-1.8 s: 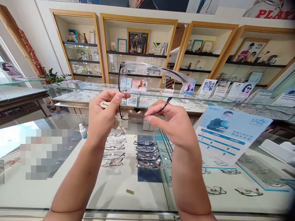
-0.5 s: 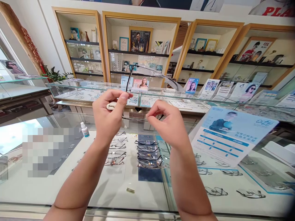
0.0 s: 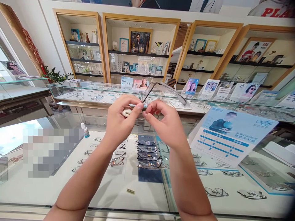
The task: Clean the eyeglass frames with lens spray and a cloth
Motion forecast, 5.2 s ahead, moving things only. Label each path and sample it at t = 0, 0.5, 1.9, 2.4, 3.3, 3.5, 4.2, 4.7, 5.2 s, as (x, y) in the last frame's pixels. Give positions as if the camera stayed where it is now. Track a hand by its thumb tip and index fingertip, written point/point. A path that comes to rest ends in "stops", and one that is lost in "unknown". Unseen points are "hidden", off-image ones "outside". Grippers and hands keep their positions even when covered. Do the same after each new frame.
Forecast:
thin dark-framed eyeglasses: (146, 102) (148, 102) (131, 121) (143, 126) (139, 135) (136, 138) (142, 132) stops
small white spray bottle with blue label: (85, 130) (85, 130) (85, 130) (84, 130) (112, 134) (117, 135) (122, 140) (80, 120) (85, 127)
cream cleaning cloth: (127, 113) (128, 113) (58, 142) (49, 160) stops
left hand: (145, 103)/(142, 109) (146, 106)/(143, 111) (64, 142)/(61, 140) (92, 129)/(82, 126) (107, 118)/(113, 139) (117, 124)/(121, 139) (126, 130)/(124, 146) (88, 123)/(87, 122) (91, 127)/(88, 129)
right hand: (146, 113)/(147, 115) (145, 114)/(147, 117) (125, 134)/(118, 130) (142, 130)/(138, 130) (137, 136)/(134, 140) (132, 139)/(129, 143) (139, 133)/(135, 137) (144, 131)/(140, 135) (142, 133)/(138, 136)

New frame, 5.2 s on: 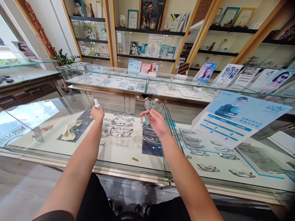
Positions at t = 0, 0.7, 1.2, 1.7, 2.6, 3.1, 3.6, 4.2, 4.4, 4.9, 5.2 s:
thin dark-framed eyeglasses: (148, 111) (147, 112) (146, 113) (146, 113) (144, 114) (146, 113) (139, 115) (137, 118) (139, 117) (145, 112) (147, 111)
cream cleaning cloth: (71, 131) (71, 131) (71, 131) (70, 131) (96, 118) (120, 130) (129, 131) (131, 131) (129, 131) (136, 125) (138, 121)
left hand: (102, 107)/(99, 109) (96, 109)/(85, 107) (82, 111)/(78, 113) (80, 106)/(81, 107) (114, 101)/(113, 106) (133, 113)/(126, 120) (122, 111)/(117, 120) (125, 118)/(121, 123) (129, 119)/(124, 124) (134, 111)/(129, 114) (140, 113)/(135, 111)
right hand: (149, 111)/(145, 114) (148, 113)/(145, 115) (147, 113)/(144, 115) (146, 114)/(143, 116) (144, 115)/(141, 118) (145, 112)/(142, 116) (141, 117)/(138, 122) (138, 117)/(134, 119) (138, 117)/(135, 118) (146, 111)/(142, 112) (146, 112)/(141, 113)

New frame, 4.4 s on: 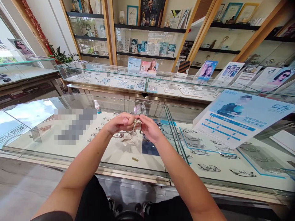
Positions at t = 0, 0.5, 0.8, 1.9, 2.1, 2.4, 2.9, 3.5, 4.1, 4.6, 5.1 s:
thin dark-framed eyeglasses: (139, 117) (146, 112) stops
cream cleaning cloth: (129, 133) (136, 126) (137, 121) (138, 122) (137, 121) (138, 121) (139, 124) (138, 130) (140, 129) (139, 125) (140, 123)
left hand: (129, 120)/(123, 125) (134, 111)/(129, 114) (140, 113)/(134, 110) (138, 109)/(135, 113) (139, 111)/(137, 113) (138, 110)/(137, 116) (144, 117)/(139, 125) (144, 119)/(141, 125) (144, 116)/(140, 120) (144, 118)/(143, 123) (145, 121)/(146, 119)
right hand: (139, 117)/(135, 118) (147, 111)/(142, 112) (146, 111)/(141, 112) (146, 110)/(141, 112) (146, 110)/(140, 112) (145, 111)/(139, 113) (143, 114)/(136, 115) (145, 113)/(138, 115) (147, 110)/(142, 114) stops

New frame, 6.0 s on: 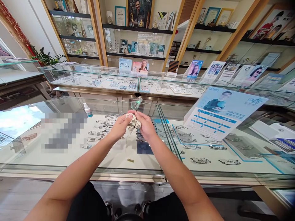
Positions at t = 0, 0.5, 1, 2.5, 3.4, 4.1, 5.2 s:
thin dark-framed eyeglasses: (136, 110) (134, 113) (132, 113) (129, 115) (130, 115) (130, 114) (130, 117)
cream cleaning cloth: (132, 123) (129, 123) (127, 122) (126, 117) (127, 117) (126, 115) (128, 118)
left hand: (134, 114)/(133, 121) (129, 110)/(126, 119) (130, 111)/(126, 119) (126, 110)/(123, 112) (129, 111)/(127, 112) (132, 116)/(126, 113) (130, 115)/(129, 114)
right hand: (134, 113)/(129, 113) (135, 112)/(132, 117) (131, 115)/(128, 120) (133, 116)/(135, 118) (131, 120)/(132, 122) (131, 120)/(131, 120) (130, 121)/(132, 125)

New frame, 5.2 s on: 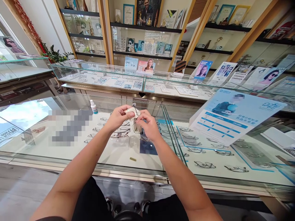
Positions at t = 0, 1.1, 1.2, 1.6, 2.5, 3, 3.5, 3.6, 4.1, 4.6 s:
left hand: (136, 113)/(134, 112) (139, 116)/(136, 114) (139, 115)/(136, 114) (136, 111)/(134, 113) (137, 116)/(131, 116) (133, 113)/(135, 113) (135, 110)/(131, 116) (132, 108)/(131, 116) (132, 108)/(135, 110) (129, 106)/(129, 110)
right hand: (136, 120)/(137, 123) (141, 115)/(140, 117) (142, 115)/(141, 117) (143, 116)/(141, 119) (133, 121)/(133, 125) (138, 119)/(138, 124) (133, 122)/(132, 126) (133, 121)/(133, 126) (140, 116)/(140, 121) (138, 118)/(139, 122)

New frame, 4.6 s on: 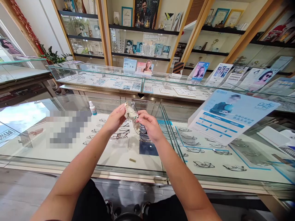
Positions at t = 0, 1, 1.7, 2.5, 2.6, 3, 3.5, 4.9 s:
thin dark-framed eyeglasses: (136, 117) (141, 116) (139, 119) (130, 107) (129, 106) (128, 105) (128, 106) (131, 106)
cream cleaning cloth: (131, 113) (121, 114) (127, 119) (112, 112) (111, 111) (111, 110) (114, 110) (115, 111)
left hand: (128, 107)/(128, 111) (131, 116)/(129, 104) (139, 122)/(136, 105) (128, 110)/(114, 99) (126, 108)/(113, 98) (126, 107)/(113, 99) (128, 108)/(117, 100) (129, 107)/(119, 101)
right hand: (137, 119)/(138, 123) (142, 117)/(143, 120) (140, 123)/(142, 126) (154, 109)/(154, 112) (152, 110)/(152, 113) (151, 112)/(151, 116) (150, 111)/(151, 115) (142, 114)/(148, 105)

